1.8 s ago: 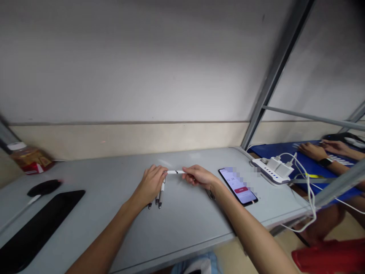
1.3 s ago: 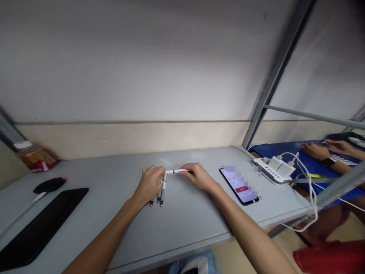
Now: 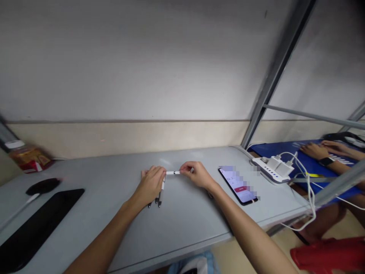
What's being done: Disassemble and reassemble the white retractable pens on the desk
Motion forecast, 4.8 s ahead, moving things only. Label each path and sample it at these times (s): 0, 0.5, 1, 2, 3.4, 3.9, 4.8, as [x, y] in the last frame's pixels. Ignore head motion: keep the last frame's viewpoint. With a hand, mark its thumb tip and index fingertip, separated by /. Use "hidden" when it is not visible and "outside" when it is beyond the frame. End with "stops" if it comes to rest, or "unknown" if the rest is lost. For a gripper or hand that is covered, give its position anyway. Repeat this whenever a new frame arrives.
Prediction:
left hand: [165, 174]/[166, 179] [168, 175]/[168, 179] [165, 174]/[171, 172] [166, 174]/[168, 176] [164, 173]/[165, 178] stops
right hand: [181, 171]/[181, 174] [182, 175]/[179, 174] [188, 171]/[184, 169] [183, 171]/[176, 168] [182, 174]/[178, 165] [181, 171]/[184, 180] [180, 175]/[179, 167]

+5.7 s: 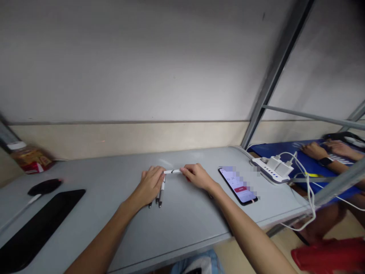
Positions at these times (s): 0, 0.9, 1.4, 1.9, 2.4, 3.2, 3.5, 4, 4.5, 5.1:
white retractable pen: [173, 171] [175, 173] [173, 176] [182, 166] [200, 166] [202, 163] [199, 171] [202, 180] [204, 183] hidden
white retractable pen: [162, 190] [162, 190] [162, 190] [162, 190] [162, 190] [162, 190] [162, 190] [162, 190] [162, 190] [179, 178]
left hand: [165, 175]/[166, 180] [165, 176]/[165, 181] [162, 179]/[164, 184] [170, 178]/[172, 178] [166, 180]/[167, 178] [165, 180]/[166, 177] [166, 181]/[165, 177] [166, 181]/[165, 178] [167, 183]/[162, 184] [174, 183]/[171, 186]
right hand: [181, 172]/[183, 177] [182, 172]/[185, 181] [180, 176]/[180, 177] [189, 160]/[186, 159] [199, 153]/[199, 149] [201, 152]/[198, 148] [196, 161]/[196, 155] [195, 171]/[196, 168] [197, 171]/[196, 166] [180, 183]/[175, 173]

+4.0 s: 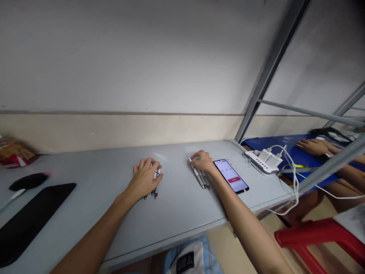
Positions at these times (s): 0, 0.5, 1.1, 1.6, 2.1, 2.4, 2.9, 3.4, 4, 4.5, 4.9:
white retractable pen: [158, 180] [158, 180] [172, 171] [172, 164] [170, 165] [167, 166] [169, 165] [171, 166] [167, 168] [169, 169] [171, 170]
left hand: [161, 174]/[160, 170] [162, 175]/[157, 177] [169, 175]/[166, 178] [163, 167]/[164, 169] [160, 167]/[161, 171] [158, 167]/[156, 175] [161, 167]/[161, 170] [163, 168]/[162, 172] [167, 170]/[165, 175] stops
right hand: [190, 163]/[191, 161] [192, 164]/[191, 159] [175, 175]/[170, 166] [177, 161]/[176, 172] [177, 159]/[181, 171] [175, 163]/[178, 171] [177, 163]/[176, 165] [173, 169]/[171, 166] [169, 171]/[169, 173] [171, 170]/[170, 171] [174, 171]/[170, 169]

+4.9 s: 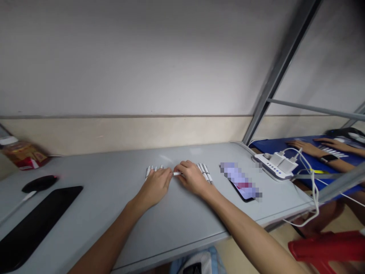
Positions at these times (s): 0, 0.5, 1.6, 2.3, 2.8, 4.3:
white retractable pen: [176, 174] [182, 164] [178, 168] [176, 171] [175, 172] [173, 175]
left hand: [171, 175]/[171, 179] [168, 170]/[174, 168] [171, 172]/[173, 171] [173, 174]/[174, 175] [172, 174]/[174, 172] [166, 178]/[169, 183]
right hand: [179, 175]/[175, 173] [183, 167]/[182, 165] [180, 170]/[176, 167] [177, 173]/[175, 171] [177, 173]/[175, 172] [174, 178]/[174, 177]

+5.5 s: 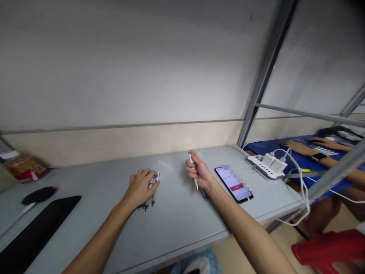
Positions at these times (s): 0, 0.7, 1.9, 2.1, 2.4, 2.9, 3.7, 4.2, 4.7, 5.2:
white retractable pen: [193, 172] [193, 172] [195, 183] [196, 184] [195, 175] stops
white retractable pen: [155, 189] [155, 189] [160, 183] [158, 178] [161, 174] [171, 177] stops
left hand: [158, 181]/[158, 179] [161, 182]/[159, 180] [161, 184]/[165, 180] [158, 181]/[164, 180] [160, 180]/[166, 179] [165, 181]/[171, 177] [162, 179]/[165, 178] [158, 178]/[160, 185] [160, 177]/[161, 183] [164, 179]/[165, 179]
right hand: [192, 154]/[189, 153] [190, 154]/[189, 156] [190, 173]/[189, 172] [191, 175]/[188, 171] [189, 173]/[186, 167] [174, 177]/[175, 179] [178, 170]/[182, 181] [177, 170]/[182, 182] [175, 174]/[174, 170] [177, 173]/[175, 175]

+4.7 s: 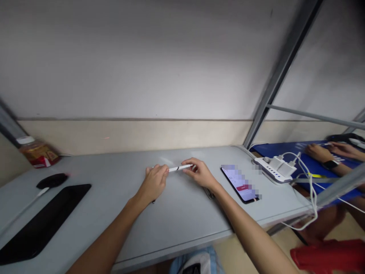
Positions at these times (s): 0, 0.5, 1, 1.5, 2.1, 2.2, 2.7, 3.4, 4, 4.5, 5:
white retractable pen: [178, 168] [179, 171] [180, 173] [178, 176] [178, 175] [179, 175] [183, 170] [186, 160] [178, 173] stops
left hand: [167, 171]/[168, 177] [171, 174]/[172, 174] [172, 175]/[171, 180] [175, 177]/[175, 180] [175, 178]/[175, 179] [175, 178]/[176, 178] [173, 175]/[180, 172] [169, 171]/[174, 169] [175, 175]/[175, 176] [176, 177]/[176, 179] [176, 176]/[175, 179]
right hand: [183, 169]/[181, 166] [184, 169]/[182, 171] [186, 174]/[181, 173] [182, 177]/[178, 175] [181, 176]/[177, 176] [182, 176]/[178, 176] [187, 171]/[181, 170] [191, 160]/[186, 158] [181, 175]/[176, 171] [179, 176]/[177, 174] [179, 175]/[178, 175]

